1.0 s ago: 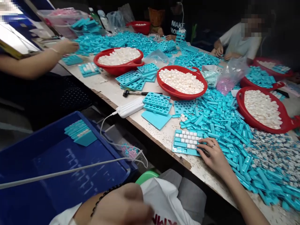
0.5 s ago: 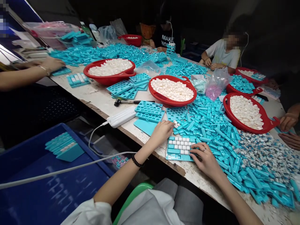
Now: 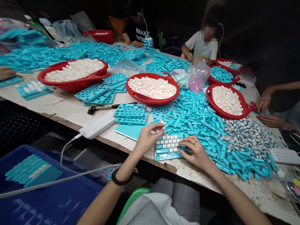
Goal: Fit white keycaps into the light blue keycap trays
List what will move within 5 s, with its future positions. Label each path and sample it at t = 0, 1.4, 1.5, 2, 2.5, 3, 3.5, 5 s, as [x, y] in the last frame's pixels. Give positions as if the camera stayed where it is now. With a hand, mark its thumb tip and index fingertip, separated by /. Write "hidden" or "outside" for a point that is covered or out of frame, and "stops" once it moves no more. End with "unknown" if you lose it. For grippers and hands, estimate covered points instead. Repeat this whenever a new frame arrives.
left hand: [165, 129]/[166, 127] [174, 158]/[183, 149] [174, 158]/[184, 149] [173, 158]/[185, 149] [169, 162]/[185, 149] [170, 160]/[185, 148] [171, 161]/[186, 148] [180, 150]/[180, 150]
right hand: [180, 150]/[178, 144] [180, 150]/[178, 149] [180, 149]/[178, 148] [185, 145]/[184, 139] [186, 146]/[183, 144] [185, 148]/[181, 147] [184, 149]/[181, 148] [181, 148]/[183, 148]

